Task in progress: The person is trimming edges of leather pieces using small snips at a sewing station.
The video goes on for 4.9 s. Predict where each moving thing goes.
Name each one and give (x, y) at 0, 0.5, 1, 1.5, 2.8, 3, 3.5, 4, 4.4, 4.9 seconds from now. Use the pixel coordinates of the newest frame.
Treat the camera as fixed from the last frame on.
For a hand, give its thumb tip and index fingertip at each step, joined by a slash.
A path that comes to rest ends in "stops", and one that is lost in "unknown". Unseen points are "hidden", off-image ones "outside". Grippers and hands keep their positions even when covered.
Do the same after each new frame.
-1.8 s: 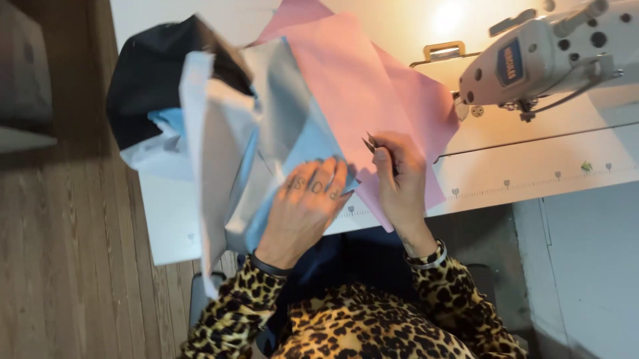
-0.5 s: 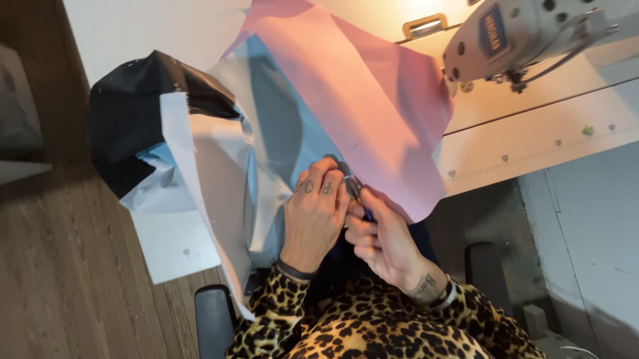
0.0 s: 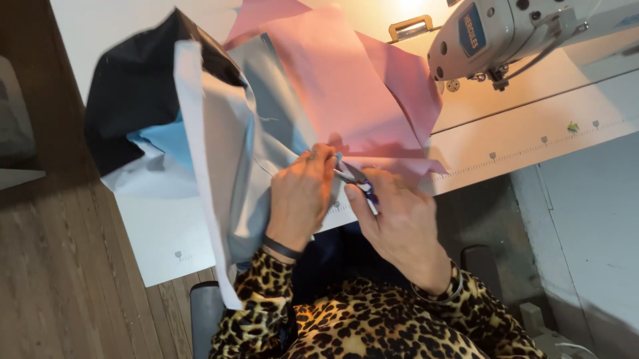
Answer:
small blue-handled thread snips: (361, 183) (311, 162) (328, 160) (327, 184) (332, 181) (332, 181) (335, 184) (331, 182) stops
sewn pink, blue, white and black leather panels: (268, 118) (207, 149) (223, 133) (234, 141) (239, 132) stops
left hand: (334, 161)/(328, 158) (280, 166)/(277, 165) (291, 159)/(289, 160) (297, 166)/(296, 171) (306, 170)/(302, 173) (306, 170)/(303, 173) (306, 168)/(301, 172) stops
right hand: (352, 189)/(366, 176) (304, 173)/(310, 152) (318, 174)/(328, 161) (320, 185)/(330, 176) (326, 186)/(342, 185) stops

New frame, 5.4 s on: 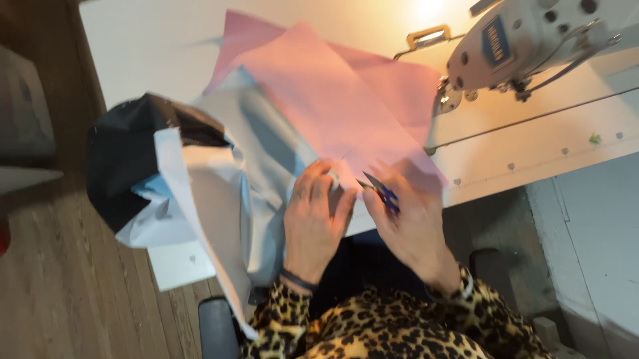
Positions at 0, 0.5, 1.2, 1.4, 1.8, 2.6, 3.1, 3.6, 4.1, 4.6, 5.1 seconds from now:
small blue-handled thread snips: (381, 192) (359, 217) (354, 210) (354, 209) (355, 211) (355, 211) (363, 205) (358, 204) (355, 201) stops
sewn pink, blue, white and black leather panels: (268, 143) (273, 143) (277, 142) (277, 142) (277, 143) (278, 143) (282, 142) (278, 141) (276, 140) (277, 131) (279, 129)
left hand: (345, 190)/(331, 181) (337, 185)/(333, 183) (339, 187)/(336, 187) (339, 189)/(335, 189) (339, 190)/(336, 190) (335, 189)/(331, 191) (337, 194)/(332, 196) (334, 190)/(330, 195) (331, 179)/(326, 185) stops
right hand: (366, 196)/(380, 190) (363, 203)/(355, 226) (361, 200)/(354, 223) (361, 201)/(355, 224) (360, 201)/(355, 223) (360, 203)/(357, 225) (367, 195)/(364, 217) (361, 198)/(360, 221) (358, 191)/(355, 215) (359, 185)/(357, 208) (357, 186)/(357, 208)

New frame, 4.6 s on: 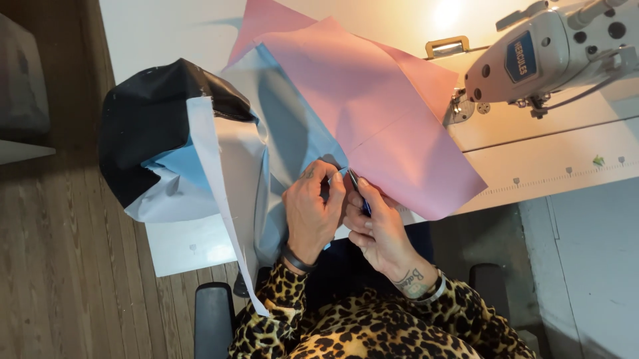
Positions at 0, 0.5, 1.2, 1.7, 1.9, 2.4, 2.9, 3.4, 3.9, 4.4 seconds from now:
small blue-handled thread snips: (359, 192) (359, 193) (378, 141) (390, 188) (361, 195) (357, 191) (356, 190) (377, 194) (369, 128) (356, 197)
left hand: (338, 175)/(333, 179) (338, 173)/(333, 178) (336, 171)/(332, 169) (327, 169)/(323, 171) (330, 168)/(325, 170) (331, 170)/(327, 170) (330, 169)/(327, 171) (327, 169)/(324, 170) (318, 178)/(317, 180) (323, 170)/(319, 176)
right hand: (364, 181)/(360, 204) (361, 182)/(361, 204) (377, 139)/(371, 149) (392, 165)/(382, 179) (365, 182)/(354, 203) (361, 180)/(355, 202) (361, 178)/(357, 201) (381, 179)/(373, 201) (368, 127)/(361, 140) (363, 188)/(356, 211)

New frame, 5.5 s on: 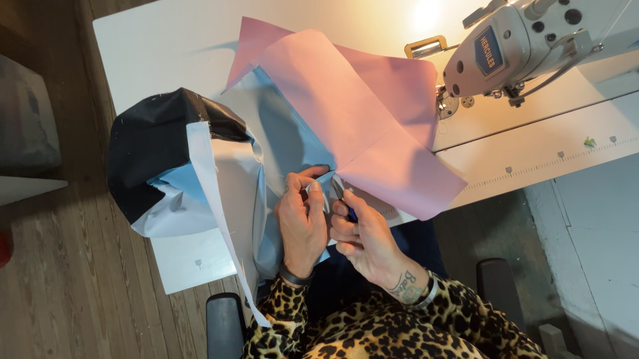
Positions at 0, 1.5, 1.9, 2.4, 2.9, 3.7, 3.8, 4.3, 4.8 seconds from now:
small blue-handled thread snips: (345, 201) (346, 193) (350, 203) (383, 146) (392, 168) (359, 197) stops
left hand: (314, 182)/(312, 188) (315, 185)/(314, 190) (317, 186)/(315, 191) (345, 181)/(339, 164) (330, 173)/(328, 173) (341, 179)/(340, 175) stops
right hand: (350, 190)/(346, 210) (352, 182)/(345, 202) (357, 193)/(353, 215) (384, 145)/(377, 160) (392, 159)/(384, 175) (366, 187)/(360, 208) stops

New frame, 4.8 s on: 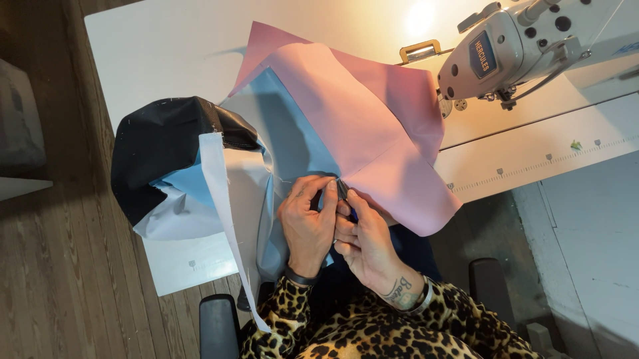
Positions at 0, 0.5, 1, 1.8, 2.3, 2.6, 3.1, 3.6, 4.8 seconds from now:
small blue-handled thread snips: (347, 201) (346, 202) (344, 203) (375, 164) (351, 204) (347, 198) (348, 199) (349, 200) (362, 148)
right hand: (354, 192)/(348, 213) (353, 192)/(347, 213) (353, 195)/(347, 216) (380, 158)/(372, 175) (357, 193)/(350, 214) (353, 188)/(348, 210) (354, 190)/(348, 211) (354, 189)/(348, 210) (363, 151)/(359, 162)

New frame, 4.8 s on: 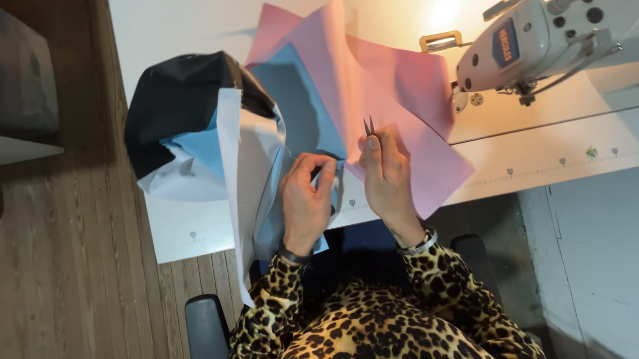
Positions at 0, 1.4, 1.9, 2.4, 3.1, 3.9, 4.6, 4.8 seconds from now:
small blue-handled thread snips: (371, 135) (350, 188) (350, 189) (349, 189) (374, 143) (387, 149) (388, 152) (383, 145)
sewn pink, blue, white and black leather panels: (303, 118) (299, 126) (299, 126) (297, 124) (296, 130) (302, 123) stops
left hand: (331, 164)/(329, 165) (330, 170)/(326, 173) (328, 170)/(324, 174) (330, 171)/(324, 175) (343, 170)/(330, 167) (358, 199)/(333, 153) (336, 185)/(332, 157) (321, 170)/(319, 162)
right hand: (373, 137)/(367, 149) (356, 180)/(350, 202) (356, 178)/(348, 199) (355, 178)/(348, 199) (377, 139)/(370, 157) (394, 143)/(381, 160) (397, 143)/(383, 161) (389, 142)/(375, 159)

